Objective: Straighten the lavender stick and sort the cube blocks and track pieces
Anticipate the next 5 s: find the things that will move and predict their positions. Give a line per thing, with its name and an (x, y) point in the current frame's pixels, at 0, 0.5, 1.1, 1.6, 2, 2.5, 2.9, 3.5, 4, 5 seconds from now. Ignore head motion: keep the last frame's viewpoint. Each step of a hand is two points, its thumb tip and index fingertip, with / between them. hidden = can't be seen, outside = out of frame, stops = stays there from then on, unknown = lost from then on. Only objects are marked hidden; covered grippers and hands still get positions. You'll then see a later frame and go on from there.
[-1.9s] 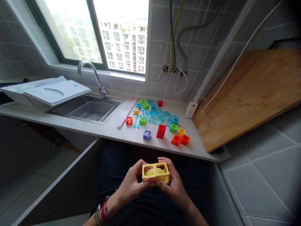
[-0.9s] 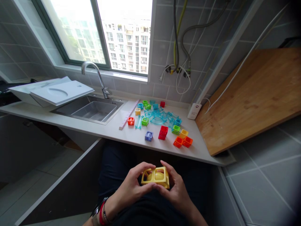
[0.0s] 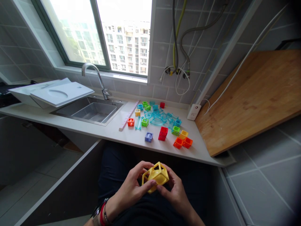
yellow double cube block: (156, 176) (157, 173) (157, 156) (169, 143) (164, 119) (148, 111) (148, 112) (153, 115) (158, 120) (158, 126)
yellow cube block: (183, 134) (183, 134) (183, 134) (183, 134) (183, 134) (183, 134) (183, 133) (191, 123) (176, 117) (169, 122)
left hand: (155, 182)/(154, 168) (155, 182)/(156, 168) (155, 163)/(154, 148) (166, 144)/(166, 136) (161, 120)/(160, 112) (146, 110)/(145, 105) (147, 111)/(146, 106) (152, 114)/(151, 110) (156, 117)/(158, 113) (158, 121)/(161, 121)
right hand: (158, 187)/(160, 165) (159, 183)/(161, 163) (164, 172)/(165, 157) (172, 156)/(180, 138) (173, 138)/(175, 125) (184, 134)/(185, 128) (183, 136)/(184, 133) (186, 125)/(193, 127) (178, 122)/(181, 122) (169, 129)/(169, 119)

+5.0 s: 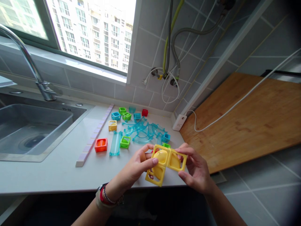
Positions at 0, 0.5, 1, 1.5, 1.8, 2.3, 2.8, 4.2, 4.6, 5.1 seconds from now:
yellow double cube block: (158, 165) (159, 167) (159, 168) (142, 155) (116, 145) (47, 138) (102, 141) (136, 149) (137, 152) (135, 150)
yellow cube block: (177, 161) (178, 163) (177, 164) (157, 146) (128, 130) (50, 118) (113, 125) (146, 136) (148, 138) (146, 135)
yellow cube block: (113, 126) (113, 126) (113, 126) (113, 126) (113, 126) (113, 126) hidden (158, 148) (157, 155) (157, 151)
left hand: (159, 159)/(159, 152) (160, 160)/(159, 154) (164, 165)/(159, 156) (150, 150)/(148, 143) (120, 136)/(123, 130) (35, 133)/(55, 124) (101, 133)/(110, 125) (142, 141)/(142, 134) (142, 143)/(149, 139) (141, 144)/(137, 135)
right hand: (179, 174)/(177, 153) (180, 178)/(175, 155) (181, 178)/(172, 157) (183, 173)/(180, 156) (165, 161)/(161, 158) (115, 126)/(111, 121) unknown

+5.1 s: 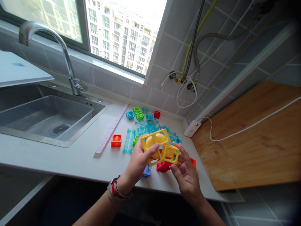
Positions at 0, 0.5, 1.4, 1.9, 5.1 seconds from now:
yellow double cube block: (151, 149) (154, 153) (158, 159) (163, 163) (170, 116)
yellow cube block: (162, 137) (166, 141) (173, 151) (178, 158) (176, 116)
yellow cube block: (171, 154) (170, 156) (173, 168) (174, 176) (175, 120)
left hand: (158, 144)/(153, 135) (162, 148)/(157, 140) (170, 160)/(159, 139) (174, 171)/(163, 138) outside
right hand: (174, 165)/(180, 146) (176, 163)/(182, 141) (179, 162)/(174, 148) (179, 173)/(173, 154) unknown

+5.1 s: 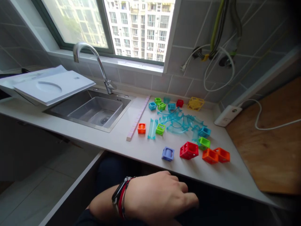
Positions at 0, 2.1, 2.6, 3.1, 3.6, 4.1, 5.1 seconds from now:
periwinkle blue cube block: (168, 154) (169, 155) (182, 171) (191, 178) (193, 169) (192, 169) (217, 115)
left hand: outside/(198, 209) (166, 161)/(170, 151) (174, 171)/(186, 166) (186, 186)/(196, 173) (171, 153)/(172, 141) (177, 147)/(173, 148) (176, 143)/(176, 144)

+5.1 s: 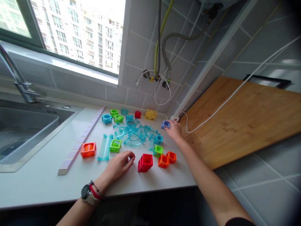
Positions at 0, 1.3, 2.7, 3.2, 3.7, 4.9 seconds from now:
periwinkle blue cube block: (166, 125) (162, 119) stops
right hand: (166, 127)/(168, 121) (163, 119)/(164, 116) (152, 146)/(151, 148) unknown

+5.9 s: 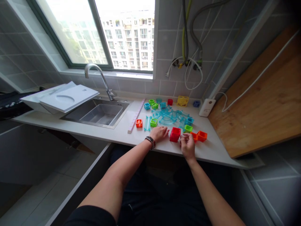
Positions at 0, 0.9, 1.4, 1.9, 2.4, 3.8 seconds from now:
red double cube block: (175, 134) (172, 136) (170, 138) (170, 139) (171, 140) (169, 139)
left hand: (169, 131)/(165, 133) (167, 139)/(170, 132) (165, 140)/(169, 132) (163, 141)/(169, 133) (166, 141)/(169, 134) (167, 143)/(169, 135)
right hand: (182, 137)/(183, 136) (173, 140)/(175, 135) (171, 142)/(173, 135) stops

